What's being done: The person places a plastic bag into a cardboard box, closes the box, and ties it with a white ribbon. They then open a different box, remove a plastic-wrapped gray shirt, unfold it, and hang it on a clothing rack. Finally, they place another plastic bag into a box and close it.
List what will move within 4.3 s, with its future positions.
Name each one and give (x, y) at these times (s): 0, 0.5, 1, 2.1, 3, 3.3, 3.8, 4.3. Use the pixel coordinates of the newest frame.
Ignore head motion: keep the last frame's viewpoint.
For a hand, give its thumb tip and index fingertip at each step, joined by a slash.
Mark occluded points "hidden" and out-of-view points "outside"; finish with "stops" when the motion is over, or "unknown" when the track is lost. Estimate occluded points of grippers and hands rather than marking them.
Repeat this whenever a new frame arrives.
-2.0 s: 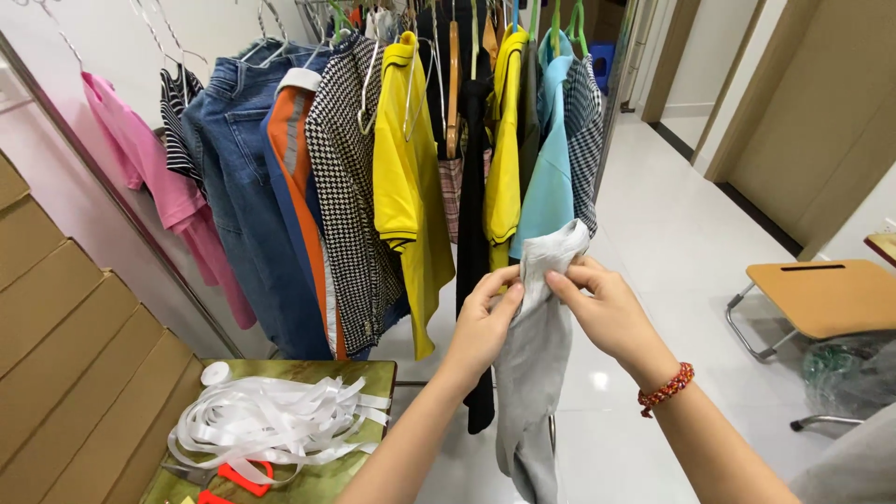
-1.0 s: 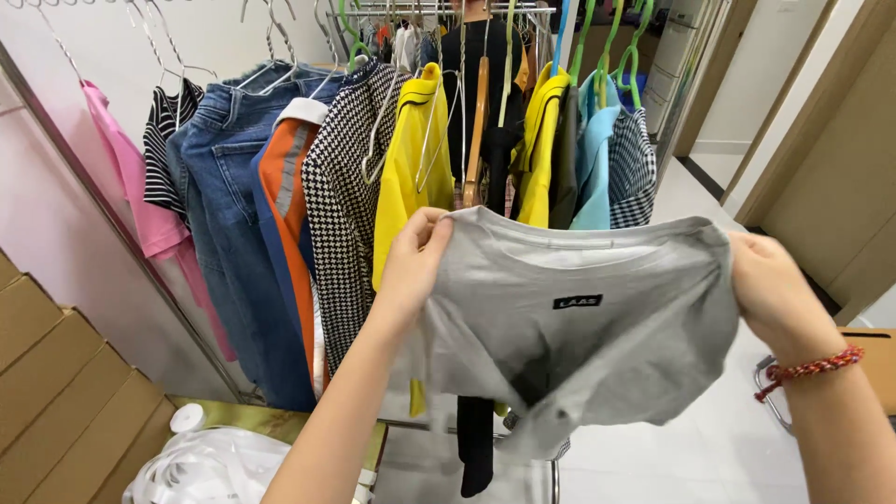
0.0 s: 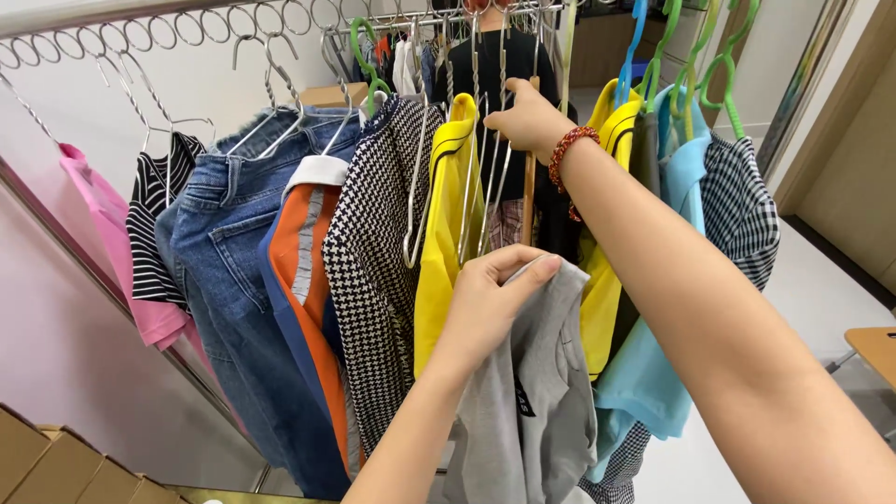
gray T-shirt: (529, 399) (528, 391) (569, 456) outside outside outside outside outside
white wire hanger: (500, 161) (506, 152) (593, 154) (619, 251) outside outside outside outside
left hand: (556, 262)/(562, 266) (540, 272)/(545, 275) (582, 312)/(586, 315) outside outside outside outside outside
right hand: (492, 118)/(508, 80) (502, 92)/(523, 60) (644, 66)/(602, 68) (640, 219)/(636, 205) outside outside outside outside

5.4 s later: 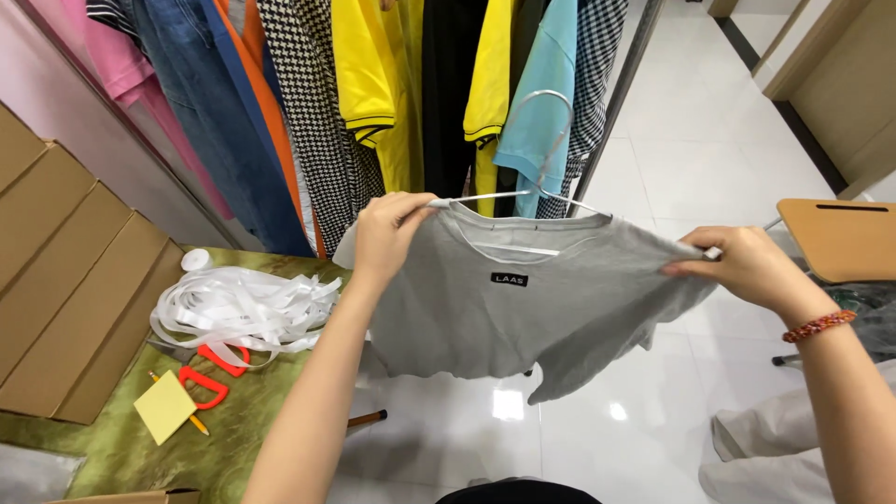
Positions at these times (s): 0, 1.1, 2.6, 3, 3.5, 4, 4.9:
gray T-shirt: (515, 301) (514, 136) (387, 23) (378, 44) hidden hidden hidden
white wire hanger: (539, 217) (485, 4) outside hidden hidden hidden hidden
left hand: (433, 207)/(438, 199) outside (416, 55)/(401, 13) (378, 223)/(372, 213) outside outside outside
right hand: (667, 269)/(692, 272) (578, 136)/(533, 112) outside (252, 169)/(225, 152) outside outside outside

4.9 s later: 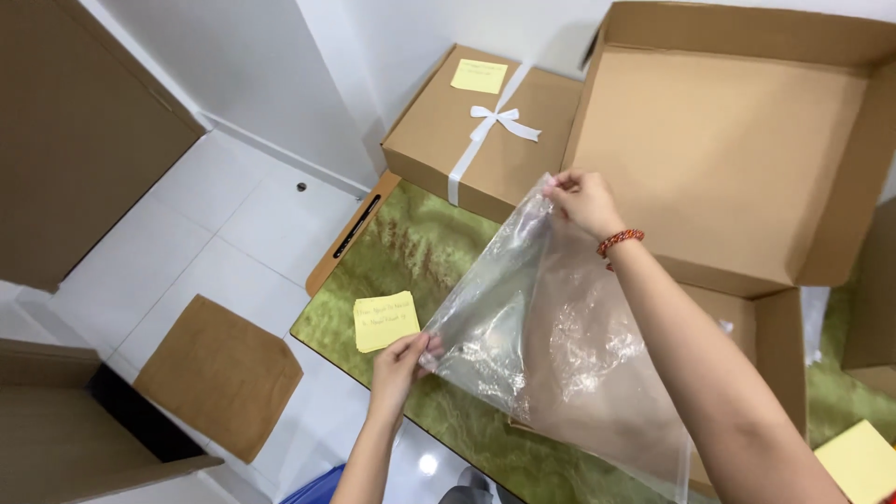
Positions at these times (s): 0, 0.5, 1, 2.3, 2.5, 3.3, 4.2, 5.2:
clear plastic bag: (560, 336) (545, 340) (546, 333) outside outside outside outside (733, 428)
plain cardboard mailer box: (693, 266) (693, 266) (693, 266) (693, 266) (693, 266) (693, 266) (693, 266) (667, 275)
left hand: (426, 338)/(431, 335) (440, 317)/(422, 294) (484, 234)/(479, 232) outside outside outside outside (559, 235)/(554, 228)
right hand: (542, 190)/(547, 189) (697, 294)/(704, 287) (692, 314)/(691, 320) outside outside outside outside (851, 438)/(832, 415)

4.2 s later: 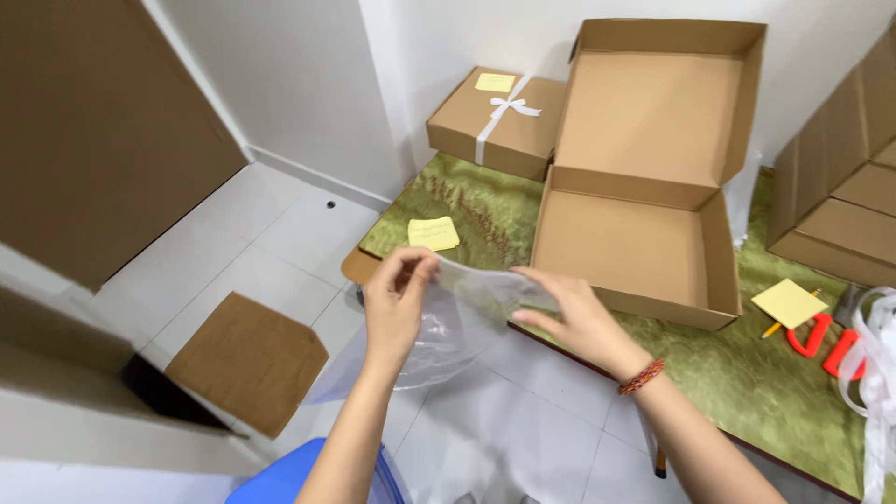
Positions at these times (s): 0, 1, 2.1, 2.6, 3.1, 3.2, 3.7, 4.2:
clear plastic bag: (441, 329) (709, 281) (643, 253) (694, 85) (813, 56) (789, 62) (678, 156) (669, 170)
plain cardboard mailer box: (641, 185) (633, 190) (526, 215) (529, 191) stops
left hand: (433, 258)/(436, 258) (557, 152)/(553, 152) (453, 164)/(444, 162) (497, 109)/(540, 126) (637, 90)/(650, 79) (649, 93)/(663, 84) (652, 159)/(647, 135) (662, 200)/(646, 188)
right hand: (512, 316)/(512, 268) (754, 243)/(745, 242) (647, 186)/(636, 198) (840, 28)/(831, 30) outside outside (762, 139)/(758, 133) (746, 159)/(766, 136)

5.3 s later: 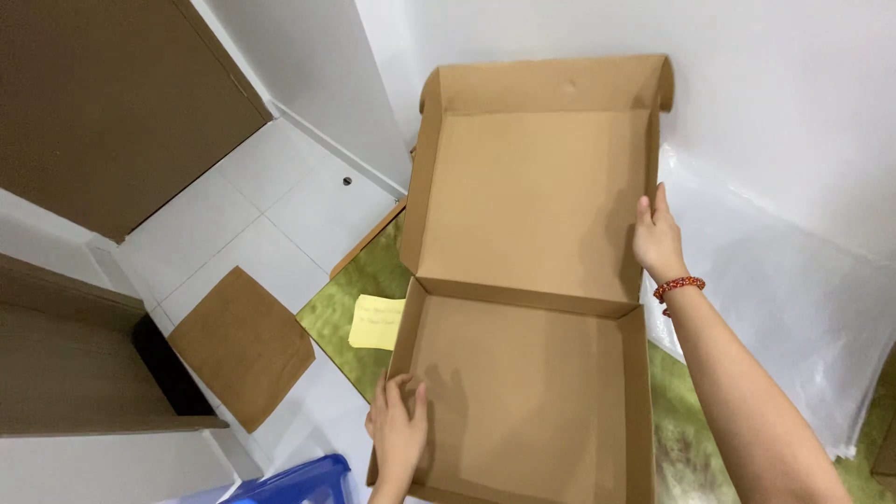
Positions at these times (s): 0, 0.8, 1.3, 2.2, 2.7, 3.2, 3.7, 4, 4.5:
plain cardboard mailer box: (529, 294) (487, 465) outside (497, 440) outside (592, 439) (622, 338) (618, 335) (605, 349)
left hand: (420, 389)/(410, 382) (252, 421)/(276, 362) outside/(310, 470) (368, 475)/(389, 453) (275, 495)/(364, 456) (354, 325)/(411, 284) (413, 205)/(431, 195) (406, 209)/(429, 198) (437, 295)/(431, 243)
right hand: (645, 199)/(663, 186) (706, 434)/(793, 417) outside outside outside outside outside outside (826, 401)/(860, 359)

